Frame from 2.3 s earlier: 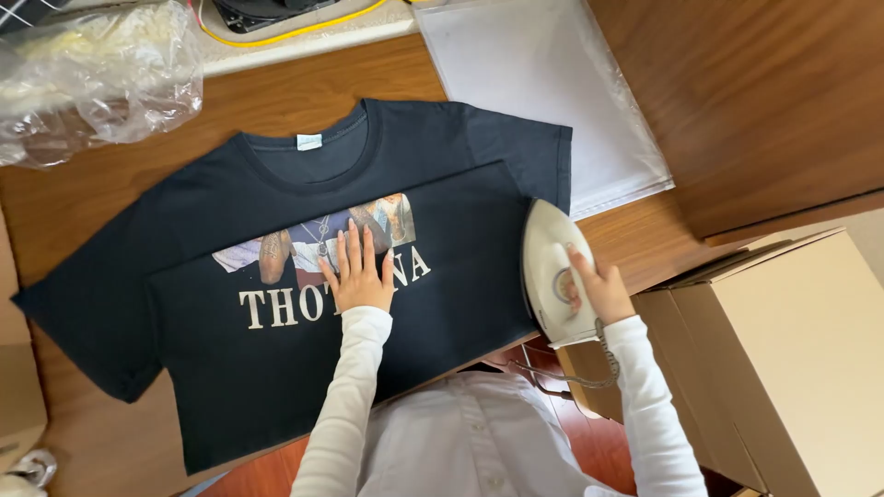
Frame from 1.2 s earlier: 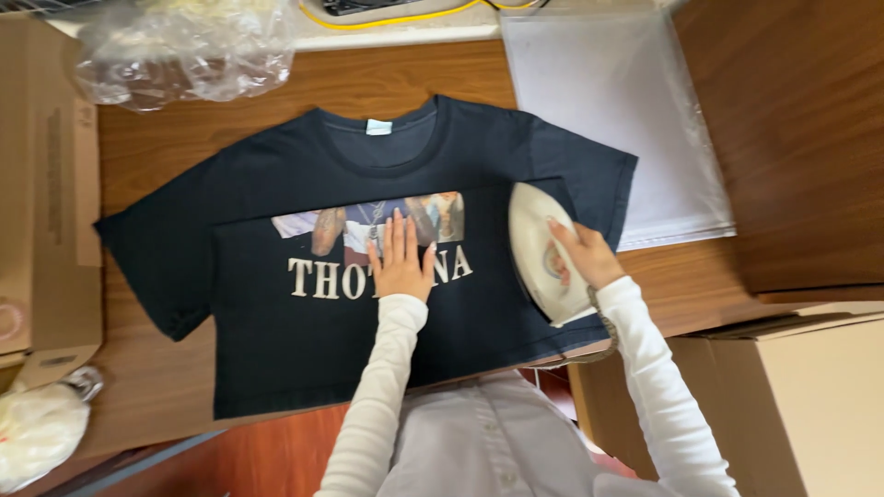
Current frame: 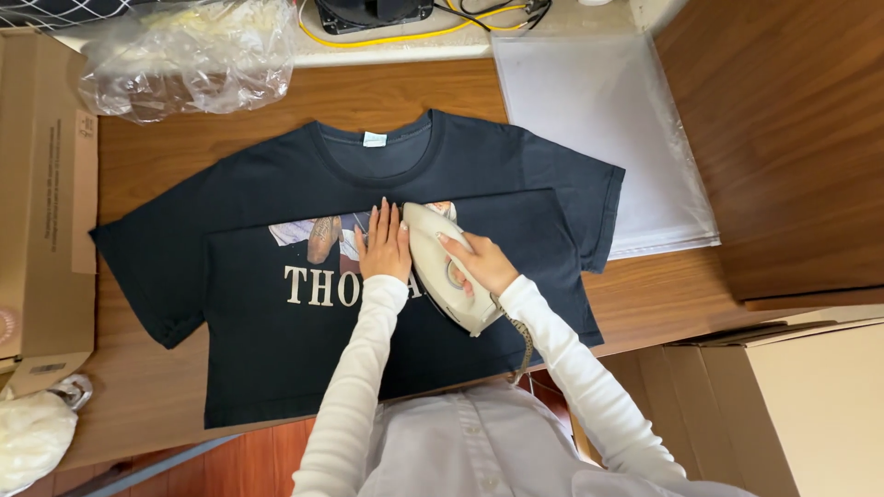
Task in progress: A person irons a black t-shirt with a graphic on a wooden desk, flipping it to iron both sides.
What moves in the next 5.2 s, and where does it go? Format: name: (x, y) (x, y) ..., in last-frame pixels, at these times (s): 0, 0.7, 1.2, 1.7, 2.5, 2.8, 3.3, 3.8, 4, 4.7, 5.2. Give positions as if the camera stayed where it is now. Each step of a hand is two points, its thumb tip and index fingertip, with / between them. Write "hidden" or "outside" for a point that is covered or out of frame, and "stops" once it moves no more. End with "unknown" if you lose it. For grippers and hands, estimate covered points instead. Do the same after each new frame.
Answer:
white clothes iron: (452, 269) (591, 246) (557, 255) (557, 269) (617, 265) (560, 252) (605, 268) (608, 262) (521, 254) (581, 249) (473, 263)
left hand: (404, 226)/(396, 206) (413, 231)/(397, 204) (413, 230)/(396, 205) (415, 230)/(399, 203) (448, 224)/(435, 203) (520, 240)/(511, 211) (523, 243)/(513, 211) (481, 227)/(473, 204) (443, 220)/(435, 199) (447, 227)/(435, 199) (399, 227)/(391, 207)
right hand: (441, 242)/(446, 261) (600, 207)/(597, 232) (565, 224)/(560, 245) (558, 243)/(559, 264) (621, 234)/(621, 258) (566, 218)/(561, 240) (617, 228)/(612, 256) (608, 230)/(607, 253) (511, 231)/(517, 250) (578, 210)/(581, 237) (464, 241)/(468, 256)

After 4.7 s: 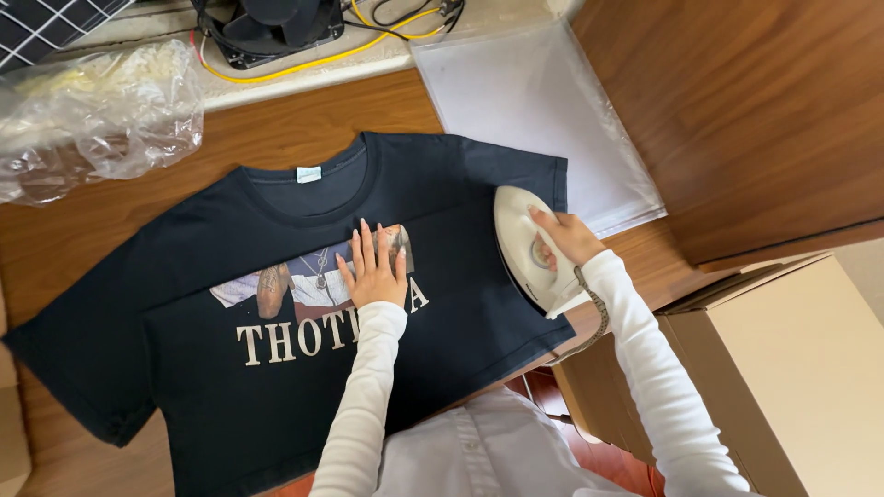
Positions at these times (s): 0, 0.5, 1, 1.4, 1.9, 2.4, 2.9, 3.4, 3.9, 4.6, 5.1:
white clothes iron: (537, 251) (431, 291) (466, 277) (540, 250) (413, 303) (530, 283) (566, 291) (559, 284) (529, 272) (575, 288) (550, 287)
left hand: (402, 252)/(383, 226) (351, 264)/(340, 243) (368, 272)/(343, 247) (368, 271)/(343, 248) (356, 271)/(343, 247) (370, 270)/(345, 247) stops
right hand: (527, 214)/(535, 238) (416, 272)/(425, 283) (457, 251)/(465, 271) (533, 211)/(536, 236) (395, 284)/(407, 301) (522, 261)/(526, 282) (576, 256)/(576, 287) (555, 253)/(557, 279) (525, 238)/(528, 263) (578, 251)/(580, 280) (547, 259)/(550, 283)

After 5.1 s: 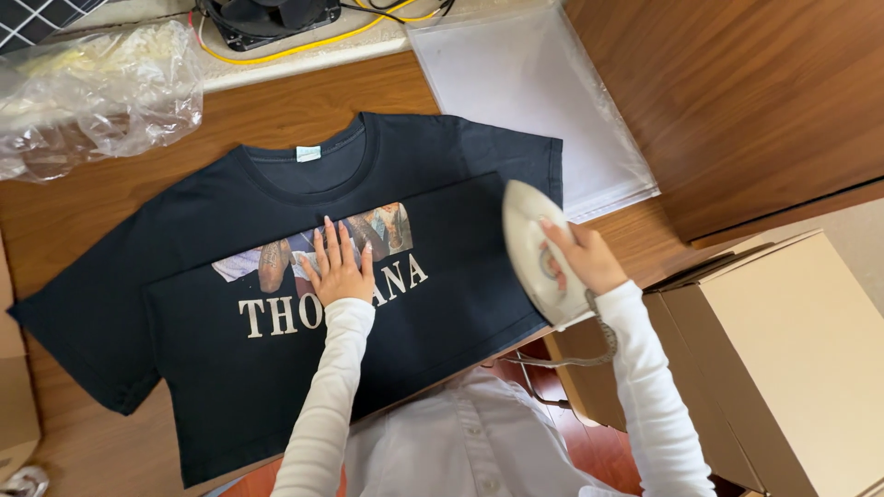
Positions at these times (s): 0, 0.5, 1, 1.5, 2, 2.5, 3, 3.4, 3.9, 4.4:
white clothes iron: (546, 254) (427, 258) (522, 236) (540, 237) (559, 247) (428, 252) (530, 228) (539, 223) (427, 263) (542, 246)
right hand: (543, 226)/(545, 250) (413, 234)/(419, 245) (518, 202)/(522, 218) (539, 198)/(540, 219) (555, 214)/(561, 230) (413, 228)/(420, 239) (527, 192)/(527, 207) (497, 192)/(519, 195) (415, 240)/(421, 250) (544, 214)/(544, 229)

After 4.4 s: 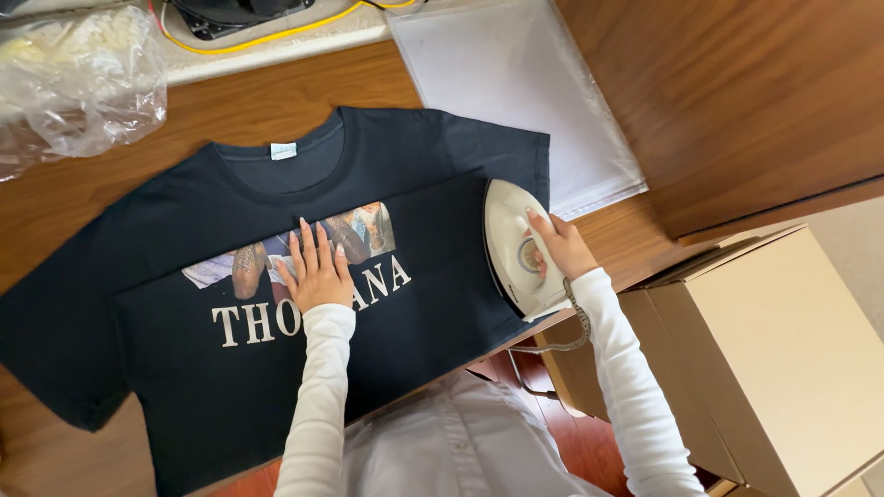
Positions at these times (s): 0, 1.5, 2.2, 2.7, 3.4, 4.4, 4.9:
white clothes iron: (525, 250) (568, 325) (466, 364) (583, 338) (459, 309) (236, 376) (406, 280)
left hand: (340, 250)/(321, 225) (363, 305)/(333, 285) (415, 322)/(396, 291) (427, 321)/(404, 294) (486, 315)/(465, 293) (246, 356)/(220, 361) (435, 259)/(406, 250)
right hand: (527, 217)/(527, 231) (571, 304)/(571, 316) (458, 350)/(464, 357) (585, 309)/(586, 324) (500, 234)/(489, 237) (472, 229)/(471, 209) (436, 215)/(432, 207)

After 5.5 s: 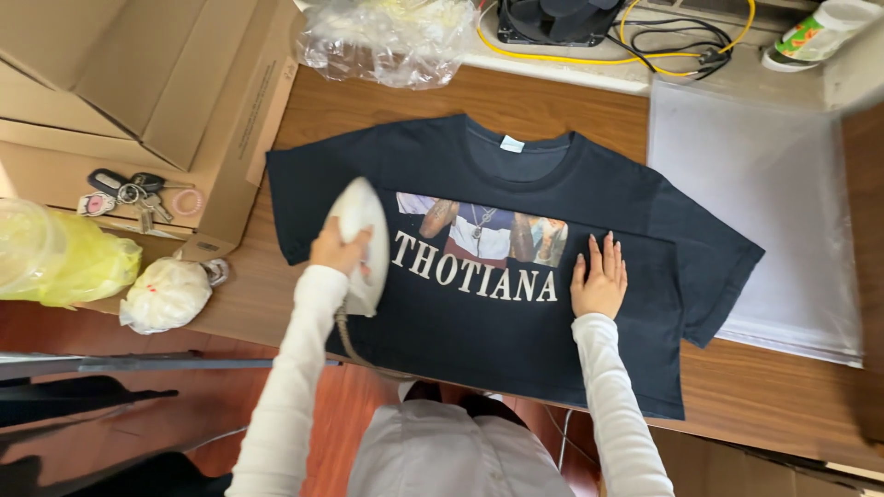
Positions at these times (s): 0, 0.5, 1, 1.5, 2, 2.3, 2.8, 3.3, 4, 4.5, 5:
white clothes iron: (356, 246) (405, 263) (331, 259) (290, 251) (348, 284) (303, 271) (408, 310) (404, 324) (366, 324) (509, 384) (309, 354)
left hand: (387, 231)/(358, 222) (436, 254)/(406, 235) (359, 247)/(337, 233) (334, 232)/(302, 220) (371, 269)/(356, 269) (321, 250)/(310, 246) (444, 306)/(423, 296) (431, 322)/(405, 305) (411, 321)/(380, 310) (549, 407)/(523, 384) (313, 351)/(306, 348)
right hand: (580, 258)/(591, 239) (531, 260)/(538, 242) (514, 265)/(521, 244) (513, 265)/(521, 243) (514, 266)/(523, 245) (513, 267)/(522, 246) (538, 296)/(545, 279) (543, 302)/(548, 280) (563, 303)/(560, 286) (596, 321)/(601, 300) (599, 325)/(603, 304)

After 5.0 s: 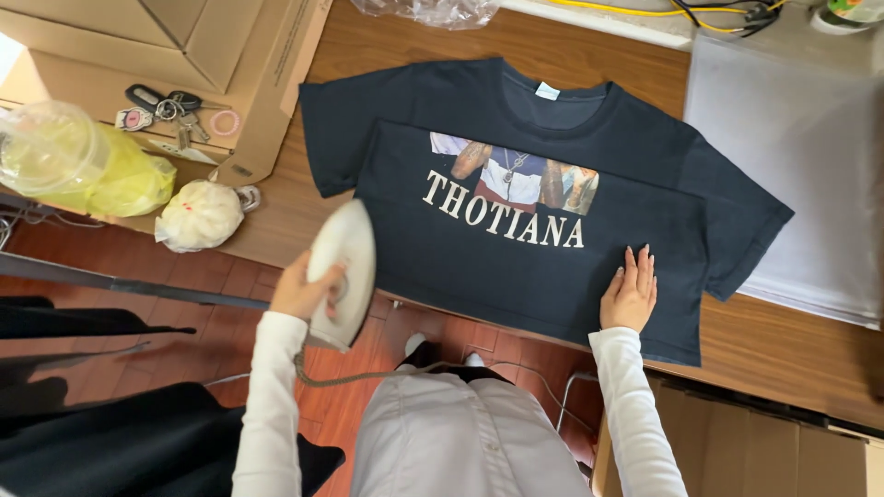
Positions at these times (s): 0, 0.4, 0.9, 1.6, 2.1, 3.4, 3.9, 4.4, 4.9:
white clothes iron: (340, 272) (375, 268) (437, 299) (362, 271) (395, 282) (364, 220) (349, 188) (337, 178) (452, 181)
left hand: (345, 268)/(337, 268) (403, 264)/(375, 252) (459, 302)/(441, 302) (387, 266)/(368, 258) (405, 284)/(385, 262) (385, 206)/(360, 199) (374, 170)/(344, 164) (348, 151)/(334, 156) (484, 196)/(458, 170)
right hand: (621, 271)/(627, 251) (610, 261)/(613, 243) (518, 231)/(518, 215) (516, 233)/(517, 216) (517, 235)/(516, 217) (488, 217)/(486, 195) (489, 202)/(486, 190) (487, 200)/(484, 180) (509, 148)/(465, 156)

